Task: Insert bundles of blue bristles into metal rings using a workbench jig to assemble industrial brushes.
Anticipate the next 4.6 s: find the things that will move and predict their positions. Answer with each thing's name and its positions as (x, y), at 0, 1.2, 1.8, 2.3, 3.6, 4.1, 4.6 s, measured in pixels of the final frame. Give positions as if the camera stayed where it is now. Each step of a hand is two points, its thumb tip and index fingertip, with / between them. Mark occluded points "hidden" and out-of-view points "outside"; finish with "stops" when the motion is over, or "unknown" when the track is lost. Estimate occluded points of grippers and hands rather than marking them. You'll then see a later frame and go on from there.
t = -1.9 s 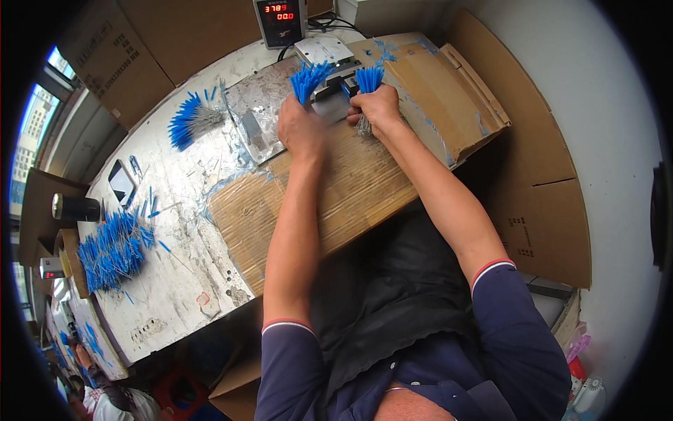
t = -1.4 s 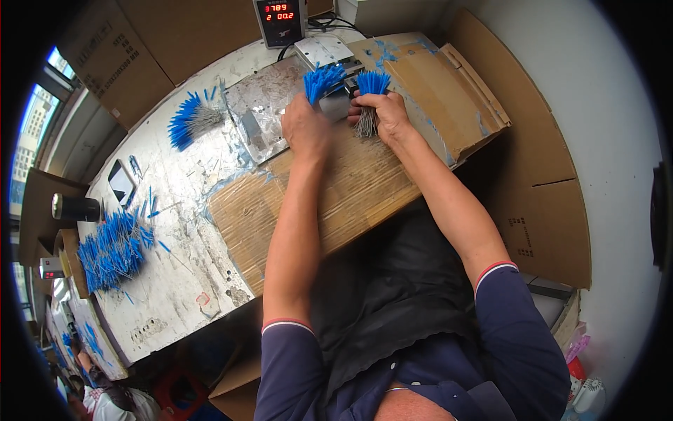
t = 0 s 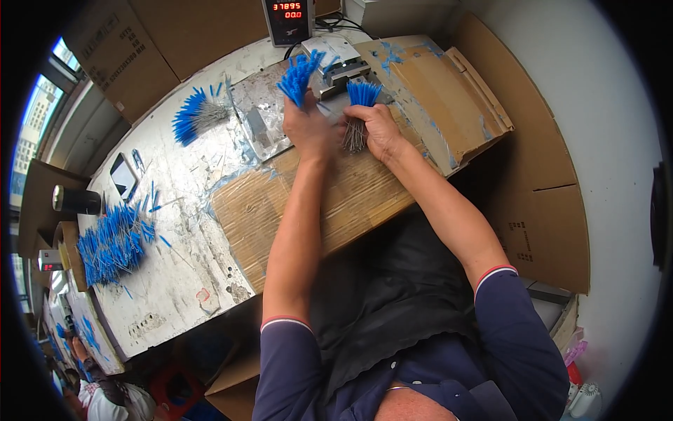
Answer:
bundle of blue-tipped wire bristles: (298, 82) (326, 80) (295, 81) (290, 82) (329, 83) (295, 80) (299, 79)
bundle of blue-tipped wire bristles: (360, 112) (416, 99) (376, 99) (375, 94) (383, 104) (378, 106) (371, 102)
left hand: (311, 92)/(307, 89) (320, 100)/(315, 96) (308, 95)/(305, 93) (302, 93)/(299, 94) (326, 101)/(318, 100) (306, 94)/(297, 93) (309, 94)/(300, 92)
right hand: (349, 107)/(346, 112) (404, 85)/(402, 90) (358, 110)/(361, 105) (360, 100)/(365, 95) (369, 103)/(369, 100) (362, 105)/(367, 107) (355, 101)/(360, 104)

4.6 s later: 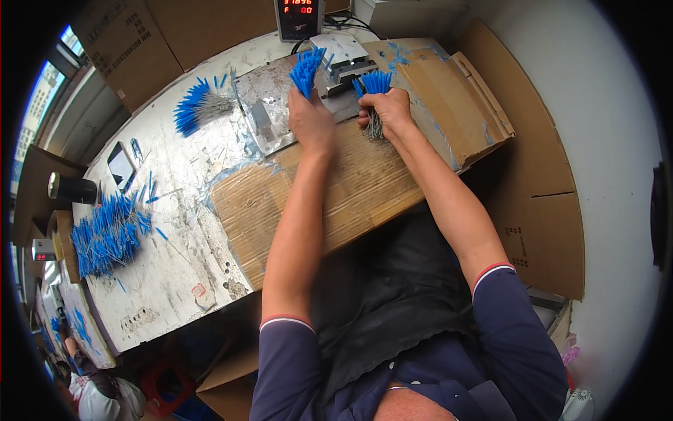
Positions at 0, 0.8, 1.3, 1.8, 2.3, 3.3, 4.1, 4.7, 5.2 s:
bundle of blue-tipped wire bristles: (305, 75) (314, 76) (308, 77) (302, 77) (325, 76) (319, 74) (336, 80) (338, 80) (318, 74)
bundle of blue-tipped wire bristles: (375, 101) (367, 113) (380, 107) (379, 106) (383, 105) (380, 96) (385, 106) (384, 108) (378, 109)
left hand: (314, 90)/(305, 88) (327, 90)/(321, 80) (319, 90)/(315, 86) (316, 91)/(312, 87) (323, 93)/(318, 90) (318, 97)/(314, 92) (330, 97)/(325, 94) (329, 100)/(326, 96) (321, 91)/(316, 88)
right hand: (360, 99)/(365, 103) (351, 114)/(352, 111) (364, 107)/(367, 104) (365, 104)/(369, 101) (368, 100)/(371, 98) (364, 97)/(367, 98) (369, 99)/(371, 95) (365, 103)/(371, 101) (361, 105)/(365, 105)

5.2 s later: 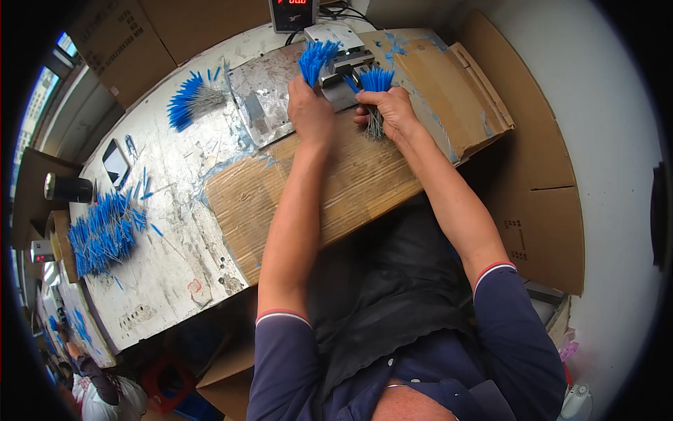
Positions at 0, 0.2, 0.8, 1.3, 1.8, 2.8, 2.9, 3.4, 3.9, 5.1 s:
bundle of blue-tipped wire bristles: (313, 64) (319, 65) (328, 65) (308, 65) (303, 65) (337, 71) (338, 71) (310, 65) (330, 70) (330, 70)
bundle of blue-tipped wire bristles: (375, 99) (368, 101) (368, 105) (377, 96) (376, 93) (384, 94) (383, 94) (374, 83) (405, 92) (576, 274)
left hand: (317, 81)/(312, 79) (324, 79)/(318, 74) (334, 81)/(328, 72) (316, 78)/(313, 74) (311, 79)/(308, 75) (325, 91)/(324, 86) (325, 92)/(324, 87) (310, 89)/(306, 84) (323, 91)/(319, 89) (322, 87)/(314, 85)
right hand: (358, 95)/(361, 96) (350, 99)/(352, 98) (350, 107)/(350, 103) (360, 93)/(362, 92) (359, 89)/(362, 89) (363, 94)/(371, 92) (363, 94)/(371, 92) (355, 86)/(362, 86) (388, 86)/(385, 84) (502, 328)/(487, 313)

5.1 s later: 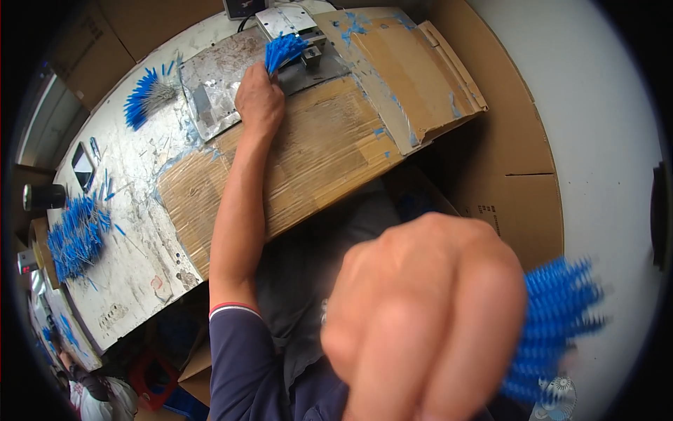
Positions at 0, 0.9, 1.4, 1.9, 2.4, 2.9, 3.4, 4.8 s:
bundle of blue-tipped wire bristles: (280, 55) (271, 53) (250, 54) (248, 55) (276, 55) (282, 55) (265, 54) (279, 55)
bundle of blue-tipped wire bristles: (520, 326) (317, 92) (329, 72) (329, 68) (327, 72) (330, 78) (327, 69) (330, 77)
left hand: (271, 73)/(264, 72) (280, 66)/(277, 61) (261, 65)/(262, 65) (257, 67)/(252, 64) (274, 71)/(267, 70) (277, 74)/(271, 71) (263, 72)/(257, 74) (272, 78)/(267, 74)
right hand: (398, 377)/(354, 367) (297, 88)/(297, 85) (307, 73)/(312, 71) (308, 71)/(312, 69) (308, 67)/(313, 68) (311, 75)/(316, 73) (307, 72)/(314, 71) (309, 74)/(315, 76)

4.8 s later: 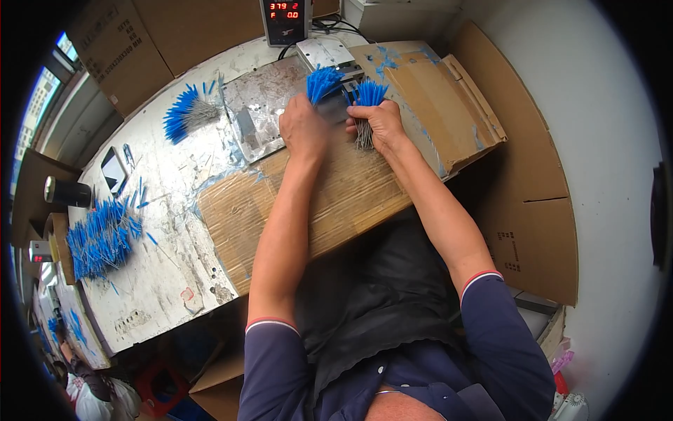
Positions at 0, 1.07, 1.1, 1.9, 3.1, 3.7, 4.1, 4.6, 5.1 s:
bundle of blue-tipped wire bristles: (320, 85) (317, 83) (317, 82) (295, 80) (317, 84) (305, 81) (303, 81) (309, 84) (323, 92)
bundle of blue-tipped wire bristles: (368, 109) (370, 101) (371, 101) (367, 96) (368, 105) (365, 95) (365, 92) (362, 101) (363, 107)
left hand: (313, 107)/(308, 103) (314, 100)/(307, 101) (314, 100)/(308, 100) (299, 97)/(291, 94) (314, 103)/(309, 100) (304, 102)/(299, 96) (304, 101)/(298, 95) (313, 96)/(307, 90) (323, 108)/(320, 102)
right hand: (349, 106)/(354, 108) (355, 97)/(357, 96) (354, 97)/(356, 96) (344, 97)/(355, 99) (350, 104)/(354, 101) (346, 97)/(354, 95) (342, 92)/(348, 94) (343, 95)/(342, 96) (343, 104)/(341, 105)

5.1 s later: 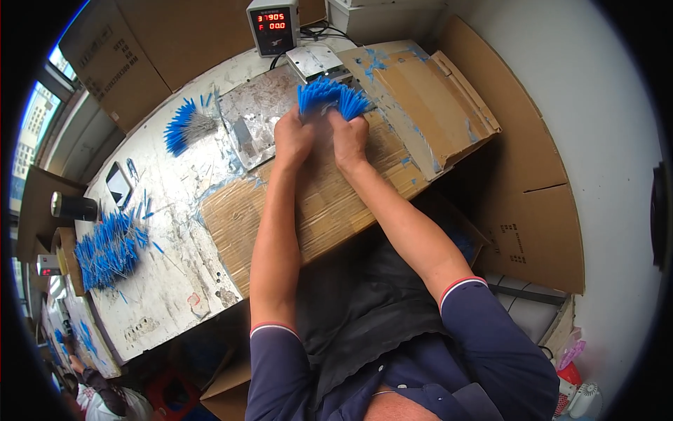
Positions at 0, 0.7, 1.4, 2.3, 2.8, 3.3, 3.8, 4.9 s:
bundle of blue-tipped wire bristles: (311, 100) (268, 104) (289, 109) (266, 117) (280, 106) (289, 101) (289, 100) (273, 124)
left hand: (313, 115)/(309, 110) (287, 112)/(285, 111) (308, 125)/(304, 120) (278, 129)/(274, 126) (292, 120)/(283, 117) (299, 112)/(291, 110) (300, 112)/(291, 110) (290, 139)/(288, 137)
right hand: (330, 110)/(328, 111) (338, 111)/(336, 111) (333, 106)/(329, 110) (345, 103)/(340, 106) (341, 104)/(338, 107) stops

